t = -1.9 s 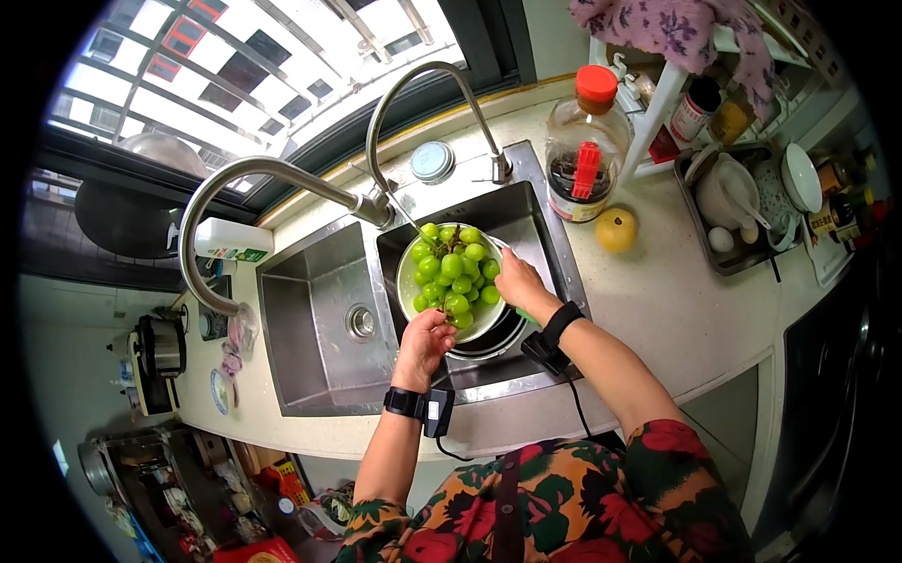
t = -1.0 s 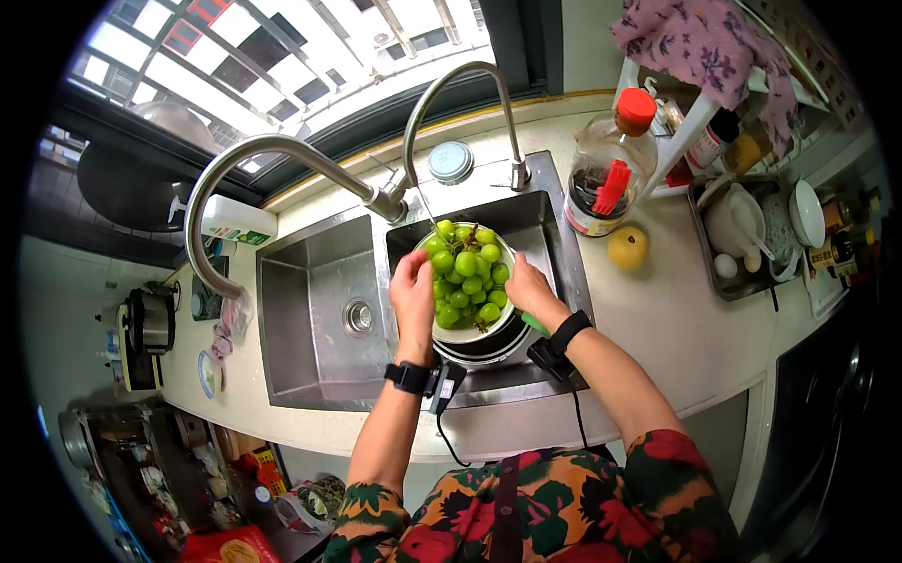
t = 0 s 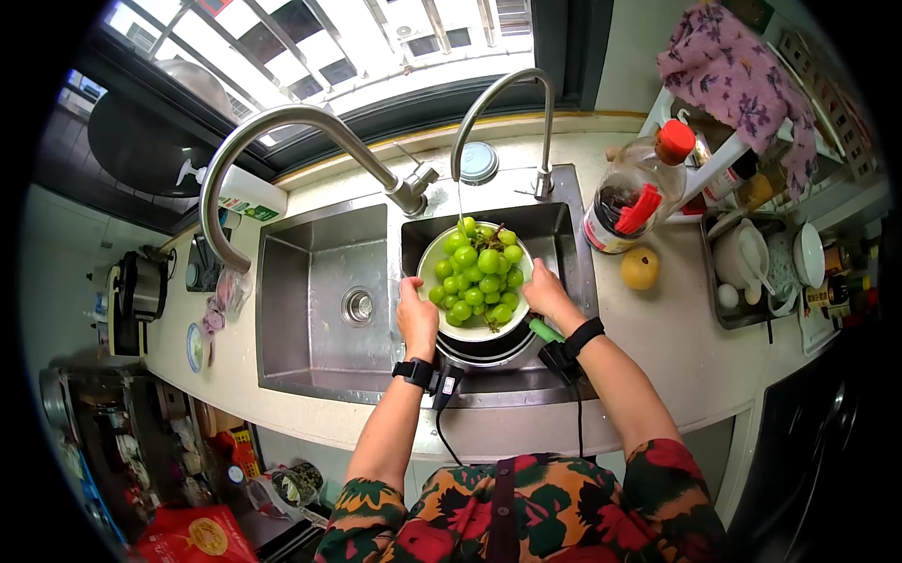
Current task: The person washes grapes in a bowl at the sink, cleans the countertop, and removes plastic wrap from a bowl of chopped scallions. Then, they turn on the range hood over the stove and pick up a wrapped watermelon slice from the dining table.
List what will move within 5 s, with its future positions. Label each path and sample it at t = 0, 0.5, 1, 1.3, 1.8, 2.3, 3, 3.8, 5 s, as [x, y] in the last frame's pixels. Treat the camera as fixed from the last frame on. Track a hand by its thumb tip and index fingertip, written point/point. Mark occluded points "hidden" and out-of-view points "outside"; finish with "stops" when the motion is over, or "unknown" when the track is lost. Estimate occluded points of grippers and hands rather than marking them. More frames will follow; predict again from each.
white bowl of green grapes: [475, 280] [463, 292] [468, 287] [462, 284] [462, 284] [463, 281] [458, 282] [450, 278] [412, 280]
left hand: [423, 297]/[416, 281] [441, 313]/[440, 302] [459, 317]/[457, 299] [459, 319]/[458, 295] [459, 304]/[458, 292] [460, 302]/[463, 289] [462, 310]/[460, 288] [462, 307]/[458, 285] [481, 220]/[483, 214]
right hand: [530, 281]/[533, 269] [467, 234]/[456, 228] [481, 240]/[474, 236] [497, 281]/[500, 243] [492, 285]/[505, 244] [497, 271]/[507, 256] [485, 254]/[495, 248] [471, 231]/[472, 222] [484, 219]/[473, 212]

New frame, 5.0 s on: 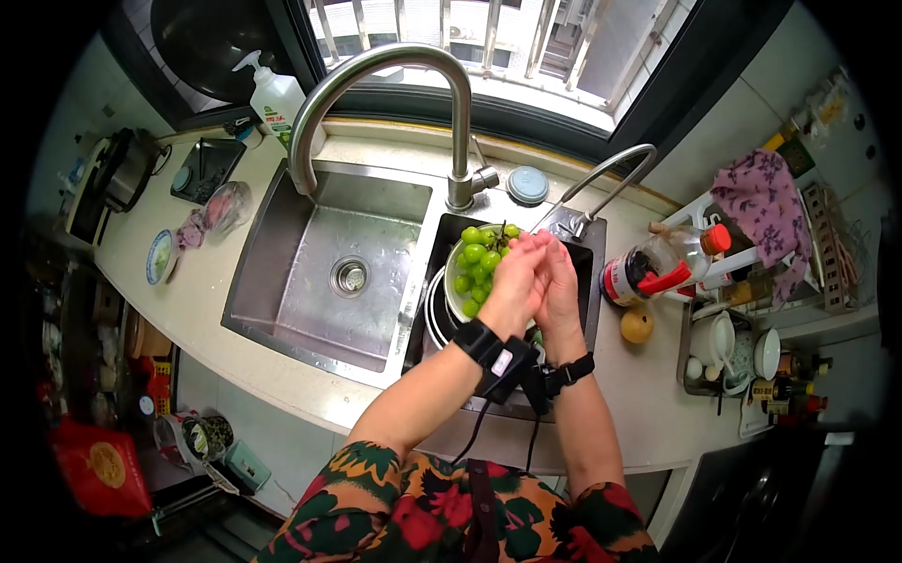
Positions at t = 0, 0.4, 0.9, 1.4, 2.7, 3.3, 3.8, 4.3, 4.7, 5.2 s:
white bowl of green grapes: [483, 273] [483, 273] [499, 280] [500, 279] [503, 305] [413, 373] [184, 381] [122, 349] [119, 292] [131, 236]
left hand: [544, 240]/[547, 236] [535, 301]/[539, 289] [450, 290]/[433, 277] [482, 320]/[477, 302] [477, 344]/[471, 316] [395, 409]/[394, 358] [207, 415]/[205, 384] [136, 385]/[136, 369] [126, 325]/[128, 313] [133, 264]/[139, 252]
right hand: [554, 242]/[542, 231] [536, 265]/[529, 270] [547, 247]/[538, 237] [570, 237]/[572, 229] [559, 304]/[558, 293] [507, 355]/[507, 339] [318, 352]/[324, 326] [214, 316]/[221, 302] [170, 296]/[175, 286] [169, 282]/[180, 269]

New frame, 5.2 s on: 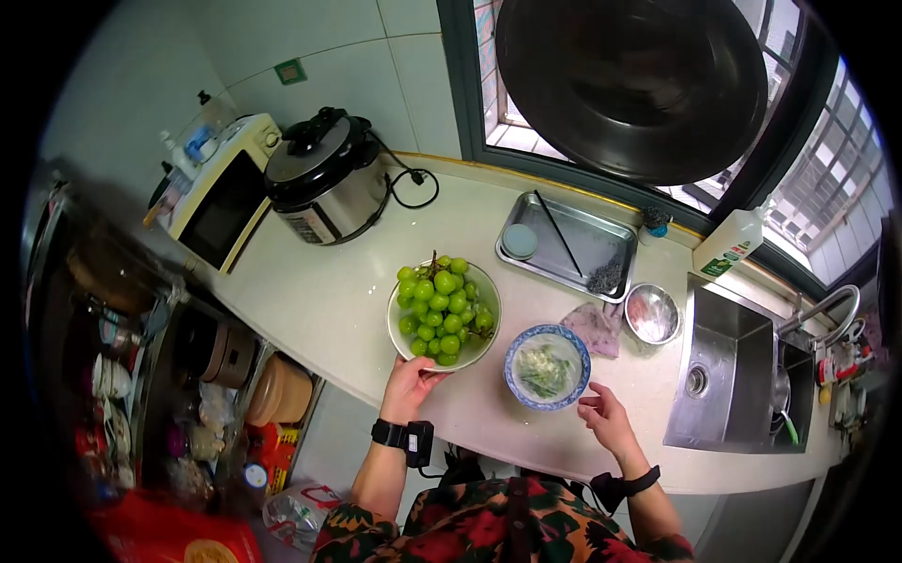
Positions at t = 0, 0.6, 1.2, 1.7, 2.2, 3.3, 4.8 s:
white bowl of green grapes: [444, 314] [452, 246] [458, 220] stops
blue-rimmed bowl of chopped scallions: [547, 367] [534, 353] [524, 337] [525, 335] [459, 308] [379, 271] [379, 271]
left hand: [431, 362]/[426, 336] [443, 289]/[445, 274] [450, 253]/[450, 243] [502, 353]/[509, 334] [451, 335]/[449, 316] [260, 404]/[260, 401] [137, 308]/[143, 287]
right hand: [583, 406]/[590, 385] [561, 384]/[564, 373] [553, 385]/[560, 374] [598, 433]/[597, 425] [584, 424]/[583, 416] [366, 412]/[363, 400] [83, 274]/[76, 242]

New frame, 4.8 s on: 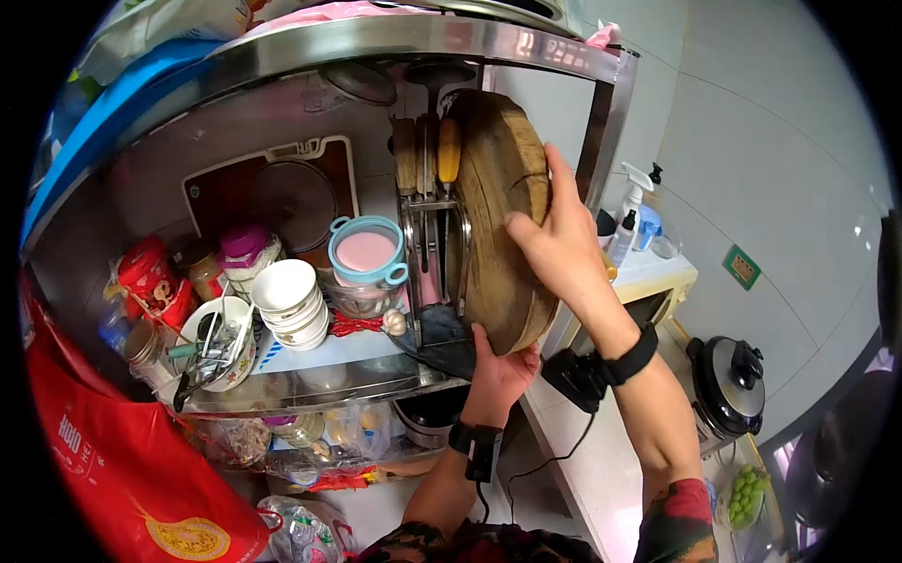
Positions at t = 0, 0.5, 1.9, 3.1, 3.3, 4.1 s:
round wooden cutting board: [503, 222] [515, 284] hidden hidden hidden hidden
left hand: [477, 324]/[523, 321] [490, 369]/[527, 367] unknown
right hand: [526, 216]/[561, 154] [542, 458]/[629, 378] unknown

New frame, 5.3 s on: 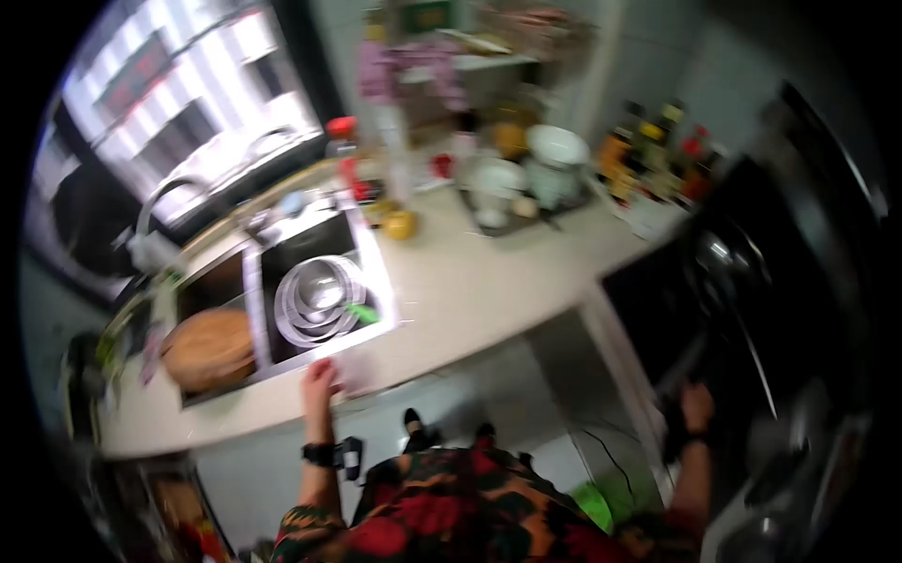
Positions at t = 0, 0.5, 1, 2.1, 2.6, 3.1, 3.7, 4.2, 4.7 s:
steel ladle with green handle: [323, 290] [323, 290] [323, 290] [323, 290] [318, 288] [291, 278] [214, 295] [226, 302] [207, 312]
left hand: [334, 367]/[333, 358] [344, 361]/[342, 354] [342, 359]/[341, 354] [343, 343]/[335, 336] [374, 298]/[372, 300] [315, 318]/[304, 304] [223, 340]/[223, 332] [232, 345]/[235, 339] [211, 363]/[215, 353]
right hand: [684, 378]/[694, 391] [682, 390]/[694, 373] [680, 392]/[693, 372] [694, 392]/[697, 379] [666, 393]/[677, 378] [383, 337]/[379, 319] [322, 219]/[324, 207] stops

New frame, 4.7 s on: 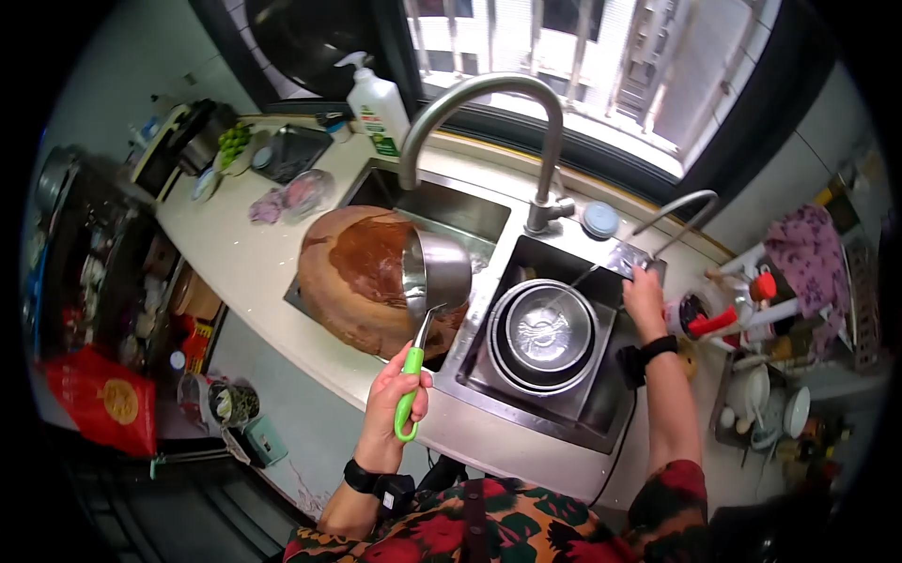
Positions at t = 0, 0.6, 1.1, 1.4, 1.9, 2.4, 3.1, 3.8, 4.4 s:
round wooden cutting board: [369, 280] [369, 280] [369, 280] [371, 278] [394, 285] [356, 272] [223, 310] [247, 306] [248, 306]
steel ladle with green handle: [435, 274] [547, 329] stops
small steel bowl with plastic wrap: [307, 193] [307, 193] [307, 193] [307, 193] [307, 193] [307, 193] [307, 193] [320, 162] [282, 154]
left hand: [414, 374]/[414, 342] [542, 388]/[531, 363] [362, 337]/[358, 321] [301, 266]/[302, 267] [317, 238]/[329, 233] [245, 272]/[253, 246] [166, 335]/[171, 320] [190, 323]/[196, 320] [189, 324]/[195, 321]
right hand: [627, 281]/[635, 268] [628, 263]/[631, 266] [648, 265]/[652, 270] [454, 354]/[465, 341] [439, 338]/[448, 341] [407, 334]/[435, 332] [243, 320]/[261, 312] [342, 177]/[354, 172] [292, 191]/[300, 195]

